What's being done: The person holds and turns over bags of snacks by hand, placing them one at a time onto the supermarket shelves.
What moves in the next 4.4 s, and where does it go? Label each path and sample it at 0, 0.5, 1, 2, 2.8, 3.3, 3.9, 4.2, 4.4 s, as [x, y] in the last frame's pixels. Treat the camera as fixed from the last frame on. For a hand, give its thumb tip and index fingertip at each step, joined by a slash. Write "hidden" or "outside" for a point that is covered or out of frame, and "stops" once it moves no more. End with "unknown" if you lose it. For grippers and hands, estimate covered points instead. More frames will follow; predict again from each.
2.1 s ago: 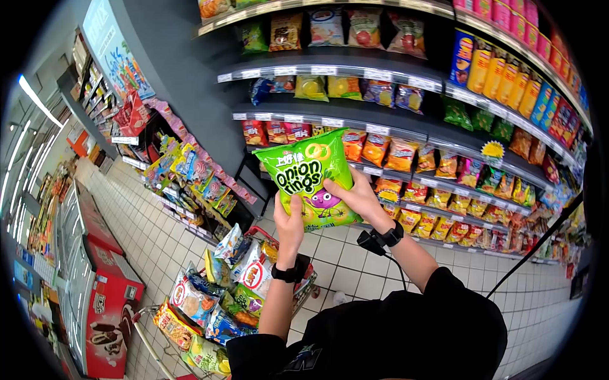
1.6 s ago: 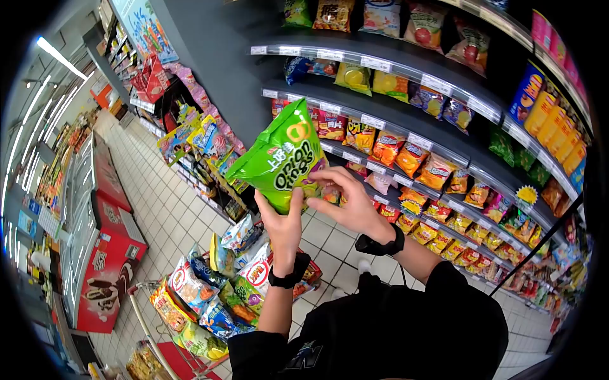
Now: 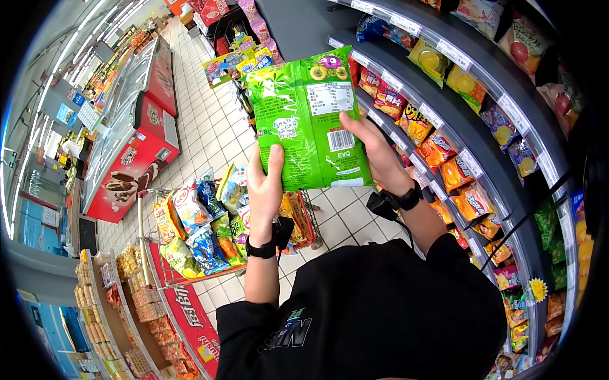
green onion rings bag: [306, 122] [294, 136] [254, 163] [249, 159] [368, 59] [369, 30] [284, 14] [288, 17] [302, 8]
left hand: [277, 144]/[281, 136] [269, 159]/[268, 146] [238, 190]/[236, 171] [249, 196]/[225, 172] [380, 99]/[343, 68] [391, 72]/[348, 37] [300, 37]/[277, 27] [286, 37]/[283, 31] [291, 30]/[295, 27]
right hand: [344, 112]/[325, 110] [332, 123]/[315, 119] [293, 147]/[280, 139] [296, 146]/[282, 138] [378, 74]/[376, 60] [395, 51]/[388, 38] [328, 13]/[329, 4] [327, 9]/[329, 1] [336, 5]/[336, 0]

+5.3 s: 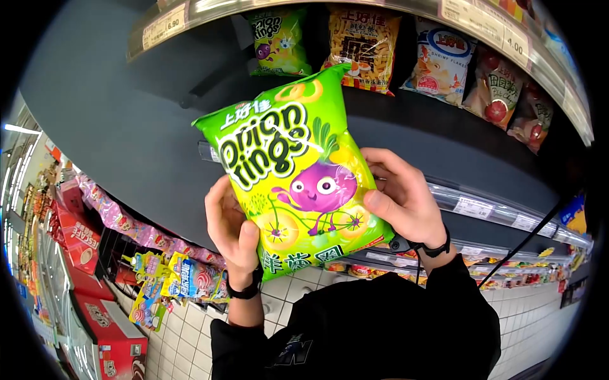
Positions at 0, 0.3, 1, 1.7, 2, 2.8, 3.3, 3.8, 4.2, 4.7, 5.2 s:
green onion rings bag: [295, 171] [302, 155] [275, 72] [269, 54] [269, 54] [271, 64] stops
left hand: [256, 213]/[231, 169] [248, 175]/[240, 140] [234, 69]/[239, 62] [257, 61]/[250, 49] [249, 65]/[236, 52] [207, 187]/[211, 180] [268, 231]/[269, 225] [291, 347]/[289, 342] outside outside outside
right hand: [363, 195]/[358, 159] [344, 174]/[348, 147] [286, 65]/[304, 57] [278, 66]/[299, 51] [278, 69]/[301, 48] [271, 214]/[266, 204] [306, 248]/[298, 241] [316, 323]/[306, 321] outside outside outside

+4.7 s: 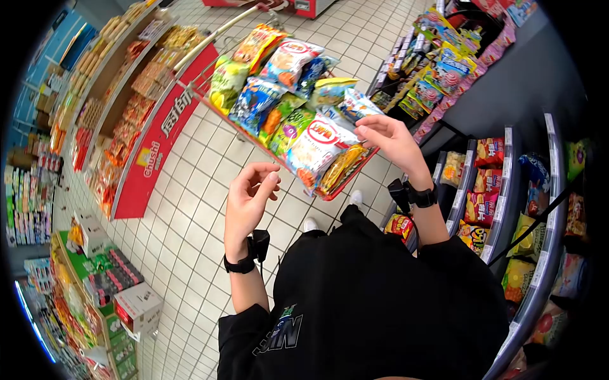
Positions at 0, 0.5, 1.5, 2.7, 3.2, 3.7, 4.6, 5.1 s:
white shrimp flakes bag: [319, 149] [319, 149] [320, 144] [298, 63] [289, 72] [329, 177] [300, 268] [203, 202]
left hand: [277, 172]/[279, 167] [287, 162]/[288, 158] [310, 125]/[310, 133] [280, 50]/[301, 54] [254, 73]/[291, 59] [294, 164]/[320, 142] [278, 247]/[303, 228] [187, 184]/[217, 181]
right hand: [363, 127]/[357, 123] [338, 130]/[337, 130] [323, 147]/[333, 152] [301, 77]/[341, 80] [309, 81]/[333, 80] [362, 195]/[365, 174] [319, 292]/[330, 263] [199, 216]/[225, 202]

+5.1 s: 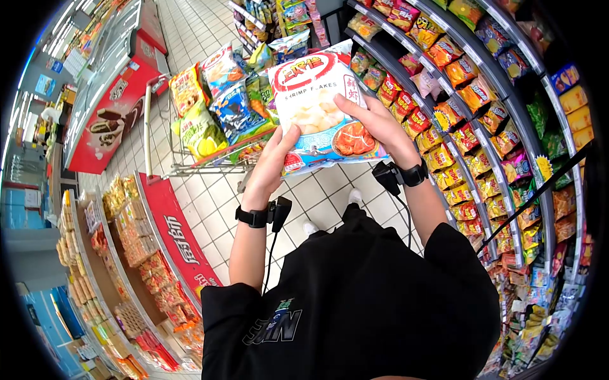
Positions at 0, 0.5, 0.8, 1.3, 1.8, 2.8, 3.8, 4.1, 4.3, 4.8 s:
white shrimp flakes bag: [322, 110] [259, 132] [243, 128] [283, 123] [279, 142] [302, 135] [496, 77] [504, 82] [507, 79] [502, 54]
left hand: [294, 124]/[302, 117] [259, 170]/[247, 142] [275, 179]/[232, 141] [288, 208]/[262, 169] [232, 187]/[228, 144] [263, 170]/[281, 151] [485, 127]/[483, 80] [505, 123]/[491, 77] [506, 121]/[492, 76] [499, 74]/[488, 49]
right hand: [339, 97]/[330, 96] [310, 131]/[328, 97] [280, 185]/[291, 142] [283, 174]/[313, 115] [309, 190]/[315, 136] [333, 180]/[334, 139] [485, 117]/[502, 93] [500, 127]/[513, 102] [505, 125]/[517, 104] [518, 93]/[524, 84]

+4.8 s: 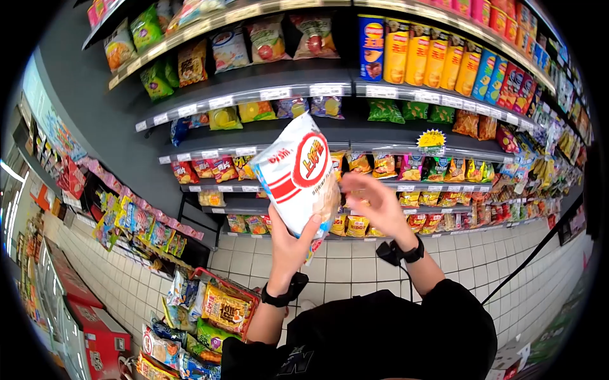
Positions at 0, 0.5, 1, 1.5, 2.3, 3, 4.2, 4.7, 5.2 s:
white shrimp flakes bag: [300, 180] [221, 190] [211, 168] [205, 148] [241, 129] [259, 126] [227, 158] [196, 181] [196, 179]
left hand: [315, 215]/[286, 192] [203, 216]/[215, 198] [189, 199]/[197, 186] [183, 178]/[192, 170] [219, 151]/[221, 145] [244, 154]/[245, 146] [227, 190]/[228, 171] [199, 208]/[196, 191] [190, 199]/[191, 194]
right hand: [348, 201]/[345, 174] [260, 193]/[257, 182] [234, 170]/[240, 164] [225, 145]/[230, 146] [267, 126]/[267, 129] [283, 125]/[282, 126] [246, 156]/[245, 149] [210, 178]/[213, 169] [202, 176]/[213, 177]

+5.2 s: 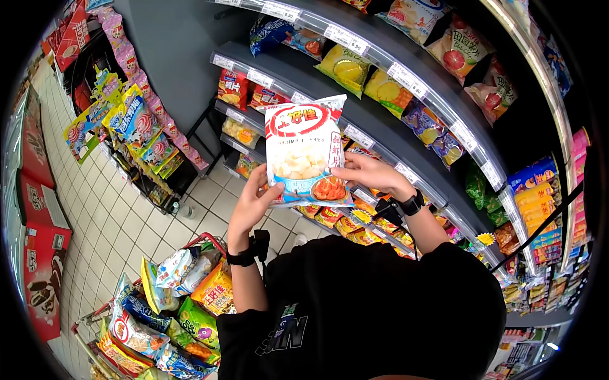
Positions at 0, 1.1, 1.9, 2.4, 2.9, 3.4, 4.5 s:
white shrimp flakes bag: [306, 154] [302, 94] [305, 59] [305, 57] [295, 47] [298, 42] [305, 49]
dark blue snack bag: [269, 34] [269, 34] [269, 30] [266, 30] [250, 27] [255, 30] [255, 30]
left hand: [281, 182]/[275, 163] [282, 103]/[270, 89] [271, 35]/[257, 23] [260, 32]/[254, 26] [264, 32]/[251, 30] [285, 47]/[272, 34] [295, 115]/[294, 114]
right hand: [333, 168]/[330, 165] [314, 108]/[317, 105] [319, 61]/[334, 55] [320, 60]/[335, 51] [305, 48]/[316, 43] [308, 47]/[318, 47] [298, 96]/[292, 95]

